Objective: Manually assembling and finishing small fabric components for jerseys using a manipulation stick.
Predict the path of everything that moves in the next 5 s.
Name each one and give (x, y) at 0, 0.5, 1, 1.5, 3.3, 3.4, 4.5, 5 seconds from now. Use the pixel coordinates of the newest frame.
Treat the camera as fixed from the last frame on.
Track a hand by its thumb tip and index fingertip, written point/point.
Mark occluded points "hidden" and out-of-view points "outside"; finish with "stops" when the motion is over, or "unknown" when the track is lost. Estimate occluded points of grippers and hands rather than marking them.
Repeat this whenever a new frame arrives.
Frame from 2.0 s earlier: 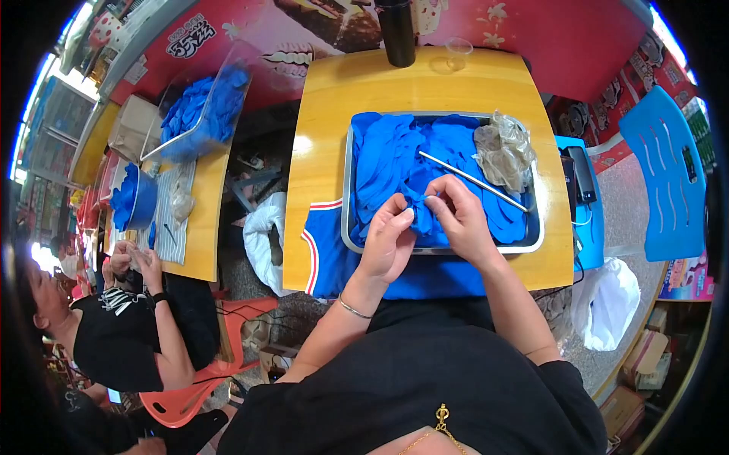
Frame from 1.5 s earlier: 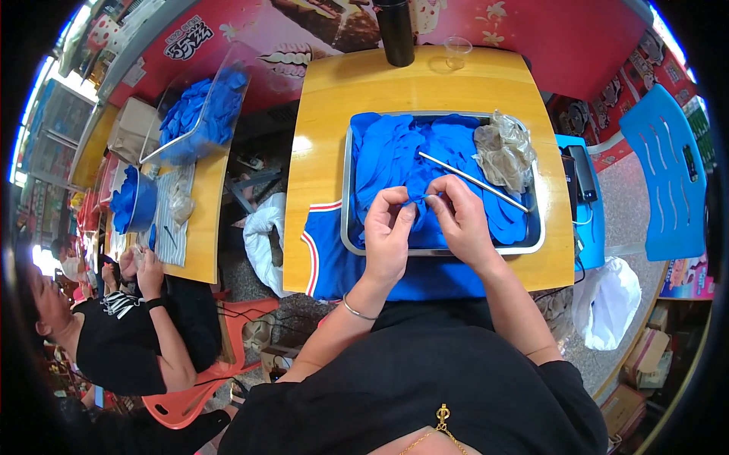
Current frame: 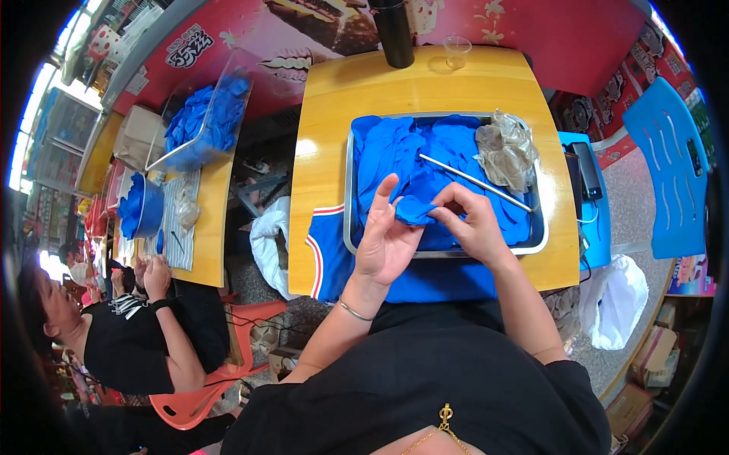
small blue fabric piece: (415, 210) (429, 201) (423, 205) (423, 207) (423, 203) (422, 203) (412, 206) (415, 198)
left hand: (393, 203)/(394, 171) (415, 221)/(404, 168) (416, 212)/(405, 173) (431, 225)/(413, 205) (435, 229)/(418, 174) (435, 229)/(418, 173) (418, 205)/(394, 171) (417, 200)/(396, 173)
right hand: (435, 210)/(438, 208) (440, 203)/(444, 188) (435, 204)/(443, 198) (432, 184)/(439, 186) (436, 190)/(442, 192) (435, 191)/(441, 193) (429, 204)/(432, 196) (434, 194)/(441, 186)

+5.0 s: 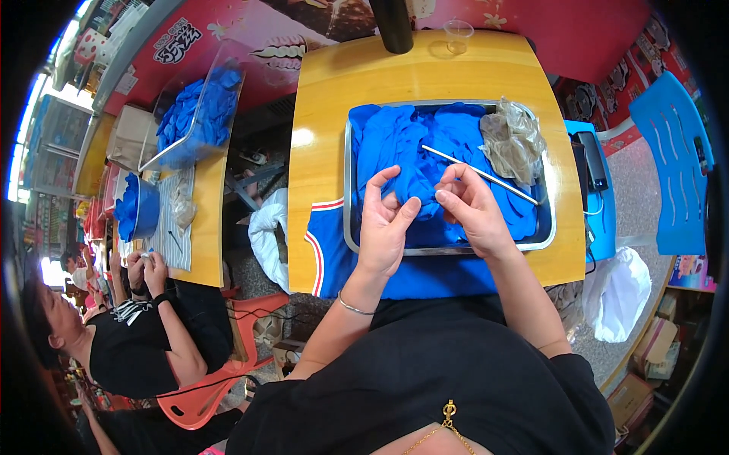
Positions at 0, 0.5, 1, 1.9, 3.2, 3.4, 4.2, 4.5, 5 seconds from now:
small blue fabric piece: (420, 193) (422, 185) (415, 177) (418, 199) (440, 205) (430, 216) (365, 209) (374, 215) (378, 216)
thin metal stick: (480, 174) (480, 174) (480, 174) (480, 174) (480, 174) (480, 174) (472, 218) (469, 232) (440, 252)
left hand: (422, 196)/(399, 166) (435, 202)/(412, 154) (424, 193)/(404, 152) (444, 218)/(418, 163) (424, 220)/(400, 172) (424, 221)/(419, 196) (347, 196)/(364, 169) (345, 197)/(374, 172) (359, 201)/(376, 177)
right hand: (440, 189)/(447, 181) (436, 180)/(444, 172) (428, 176)/(431, 162) (433, 188)/(447, 181) (471, 171)/(466, 172) (455, 199)/(451, 198) (507, 223)/(504, 219) (485, 236)/(483, 230) (443, 252)/(437, 247)

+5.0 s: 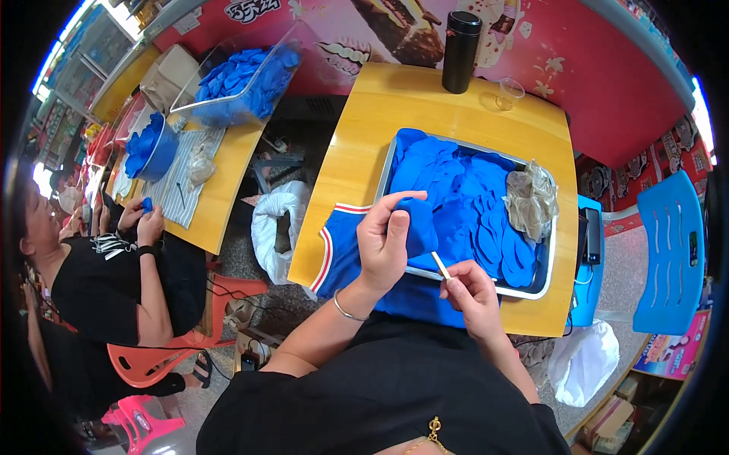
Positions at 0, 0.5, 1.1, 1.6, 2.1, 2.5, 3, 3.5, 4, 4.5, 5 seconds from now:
small blue fabric piece: (417, 227) (422, 243) (421, 233) (422, 225) (418, 237) (416, 246) (417, 230) (421, 246) (426, 240) (419, 240) (405, 239)
thin metal stick: (449, 278) (462, 281) (452, 282) (467, 264) (456, 275) (452, 285) (462, 270) (444, 289) (463, 281) (444, 281) (439, 285)
left hand: (408, 208)/(423, 193) (406, 227)/(431, 206) (430, 223)/(443, 210) (430, 211)/(435, 191) (420, 216)/(428, 188) (418, 228)/(435, 201) (420, 206)/(428, 202) (400, 216)/(439, 205) (426, 216)/(440, 203) (414, 208)/(425, 210) (393, 209)/(409, 216)
right hand: (454, 277)/(449, 272) (463, 279)/(460, 274) (458, 274)/(449, 272) (468, 264)/(464, 257) (460, 277)/(457, 273) (457, 285)/(448, 279) (465, 273)/(463, 265) (450, 291)/(440, 286) (463, 280)/(462, 275) (448, 285)/(442, 278) (444, 286)/(436, 284)

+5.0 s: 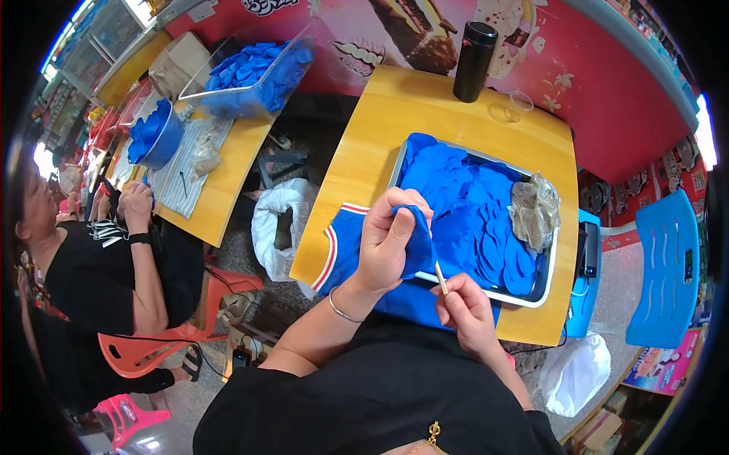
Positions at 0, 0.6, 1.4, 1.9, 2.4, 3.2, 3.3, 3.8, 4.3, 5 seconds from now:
thin metal stick: (444, 288) (438, 275) (436, 277) (429, 281) (432, 278) (435, 271) (436, 272) (440, 273) (456, 266) (467, 266)
left hand: (409, 209)/(422, 217) (407, 210)/(420, 202) (387, 202)/(413, 210) (392, 210)/(415, 215) (397, 209)/(422, 215) (407, 208)/(419, 214) (408, 205)/(421, 211) (415, 211)/(426, 214) (441, 221)/(438, 214) (446, 231)/(438, 230)
right hand: (450, 289)/(441, 287) (448, 286)/(437, 285) (445, 288)/(440, 286) (440, 290)/(427, 289) (442, 287)/(434, 284) (443, 281)/(441, 275) (442, 282)/(439, 276) (443, 281)/(440, 273) (458, 274)/(456, 269) (471, 270)/(472, 264)

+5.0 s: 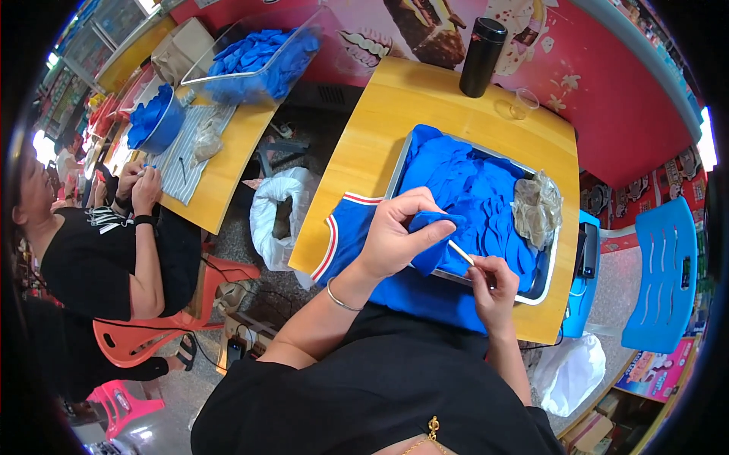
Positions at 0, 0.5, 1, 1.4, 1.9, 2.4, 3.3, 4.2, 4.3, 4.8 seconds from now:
small blue fabric piece: (434, 241) (443, 238) (438, 244) (439, 250) (438, 253) (447, 249) (440, 239) (439, 261) (440, 250) (449, 242)
thin metal stick: (469, 260) (462, 273) (460, 271) (464, 275) (460, 282) (461, 282) (457, 275) (457, 289) (454, 276) (459, 277)
left hand: (453, 224)/(445, 222) (460, 222)/(455, 212) (443, 215)/(455, 197) (442, 226)/(457, 202) (448, 240)/(466, 224) (461, 233)/(474, 213) (449, 218)/(459, 201) (452, 245)/(473, 227) (456, 238)/(473, 220) (462, 226)/(474, 216)
right hand: (473, 264)/(474, 259) (462, 272)/(458, 268) (464, 273)/(464, 271) (467, 276)/(467, 274) (461, 283)/(457, 281) (465, 280)/(457, 278) (461, 278)/(455, 274) (461, 284)/(448, 287) (458, 280)/(449, 282) (465, 276)/(451, 280)

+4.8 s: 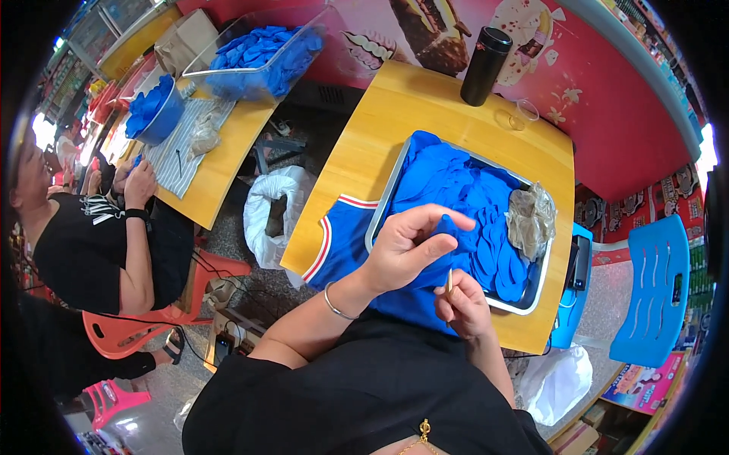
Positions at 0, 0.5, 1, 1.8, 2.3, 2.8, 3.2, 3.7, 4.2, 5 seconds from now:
small blue fabric piece: (442, 250) (448, 267) (459, 262) (470, 264) (466, 263) (454, 279) (451, 277) (452, 266) (448, 236) (428, 242)
left hand: (456, 235)/(468, 226) (460, 241)/(464, 225) (461, 236)/(464, 234) (457, 244)/(470, 232) (456, 245)/(469, 229) (439, 246)/(461, 242) (435, 253)/(453, 246) (442, 239)/(452, 227) (443, 220)/(456, 206) (432, 219)/(434, 198)
right hand: (456, 284)/(442, 287) (453, 284)/(445, 283) (455, 289)/(446, 286) (470, 276)/(474, 272) (462, 278)/(462, 271) (463, 284)/(464, 277) (462, 287)/(464, 283) (454, 290)/(445, 284) (457, 281)/(440, 283) (455, 287)/(440, 287)

